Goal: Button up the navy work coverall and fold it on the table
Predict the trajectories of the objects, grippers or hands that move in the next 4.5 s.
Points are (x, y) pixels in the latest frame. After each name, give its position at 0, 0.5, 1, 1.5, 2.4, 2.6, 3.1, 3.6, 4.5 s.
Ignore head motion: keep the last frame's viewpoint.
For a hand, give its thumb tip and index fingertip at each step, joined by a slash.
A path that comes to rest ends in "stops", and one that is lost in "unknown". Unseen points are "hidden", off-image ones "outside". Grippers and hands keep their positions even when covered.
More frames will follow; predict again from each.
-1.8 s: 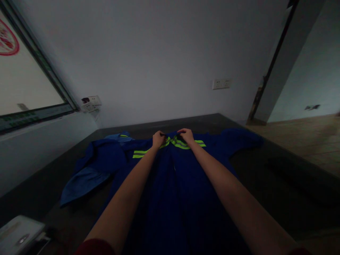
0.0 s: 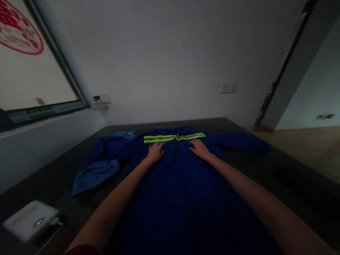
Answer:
left hand: (165, 150)/(166, 143) (175, 154)/(175, 151) stops
right hand: (190, 148)/(188, 143) (181, 158)/(180, 155) (180, 154)/(178, 155) (178, 150)/(177, 150) (179, 153)/(177, 149) (178, 152)/(177, 150) (178, 147)/(178, 146) (178, 150)/(175, 148) (180, 151)/(176, 148)

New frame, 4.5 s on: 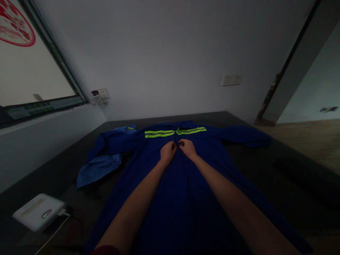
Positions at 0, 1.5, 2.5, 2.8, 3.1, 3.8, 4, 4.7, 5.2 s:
left hand: (176, 147)/(176, 148) (174, 145)/(174, 146) (175, 147)/(174, 143) (175, 148)/(175, 143) (174, 147)/(175, 144) (174, 147)/(176, 144) (173, 146)/(175, 143) (176, 146)/(178, 139) (170, 164)/(170, 155)
right hand: (181, 146)/(178, 143) (177, 147)/(176, 146) (178, 145)/(176, 144) (178, 144)/(177, 143) (179, 145)/(176, 143) (178, 145)/(177, 144) (178, 144)/(177, 145) (180, 138)/(178, 138) (194, 160)/(192, 153)

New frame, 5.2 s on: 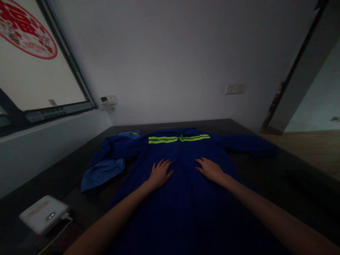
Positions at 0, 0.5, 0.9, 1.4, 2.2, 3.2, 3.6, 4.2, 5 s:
left hand: (173, 171)/(173, 162) (174, 162)/(174, 156) (175, 168)/(178, 160) (181, 171)/(182, 170) (183, 172)/(183, 171) (183, 173)/(182, 174) stops
right hand: (197, 168)/(195, 161) (196, 161)/(195, 155) (194, 163)/(193, 161) (194, 166)/(192, 165) (187, 173)/(187, 167) (188, 170)/(184, 168) (188, 170)/(184, 169) (188, 170)/(182, 167) (187, 173)/(181, 167)

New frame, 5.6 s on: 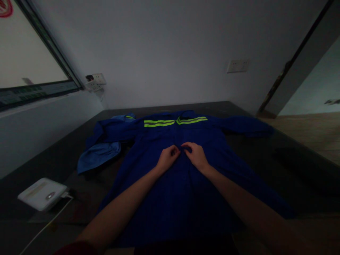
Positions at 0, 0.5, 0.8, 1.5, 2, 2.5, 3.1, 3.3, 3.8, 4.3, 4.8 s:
left hand: (180, 152)/(179, 153) (179, 153)/(179, 154) (178, 153)/(179, 154) (178, 153)/(180, 153) (179, 150)/(178, 150) (178, 150)/(176, 147) (181, 153)/(176, 147) (181, 154)/(177, 148) (179, 153)/(178, 148) (178, 153)/(178, 146) (179, 154)/(181, 147)

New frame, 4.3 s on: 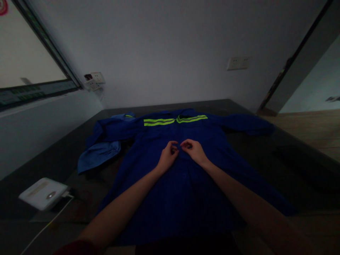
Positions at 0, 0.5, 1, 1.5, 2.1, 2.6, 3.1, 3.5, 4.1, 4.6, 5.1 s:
left hand: (178, 151)/(178, 144) (179, 152)/(181, 146) (183, 177)/(183, 175) (184, 181)/(184, 179) (183, 164)/(182, 163) (186, 169)/(182, 170) (187, 167)/(183, 169) (185, 168)/(181, 171) (182, 168)/(182, 170) stops
right hand: (183, 148)/(181, 146) (185, 148)/(181, 145) (193, 176)/(192, 173) (202, 179)/(195, 172) (189, 158)/(181, 156) (189, 164)/(184, 161) (187, 163)/(186, 161) (188, 166)/(183, 163) (187, 168)/(187, 162) (185, 168)/(186, 164) (185, 168)/(186, 165)

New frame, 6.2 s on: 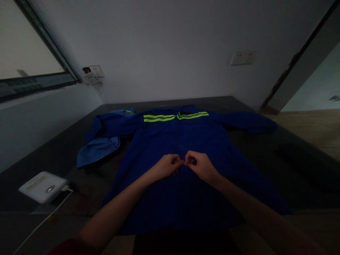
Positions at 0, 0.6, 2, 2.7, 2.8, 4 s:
left hand: (184, 161)/(180, 168) (185, 162)/(179, 170) (185, 168)/(179, 170) (184, 164)/(178, 171) (184, 163)/(178, 169) (177, 155)/(175, 160)
right hand: (186, 163)/(187, 164) (186, 162)/(188, 162) (185, 161)/(186, 161) (183, 161)/(186, 158) (184, 160)/(186, 157) (182, 192)/(179, 182)

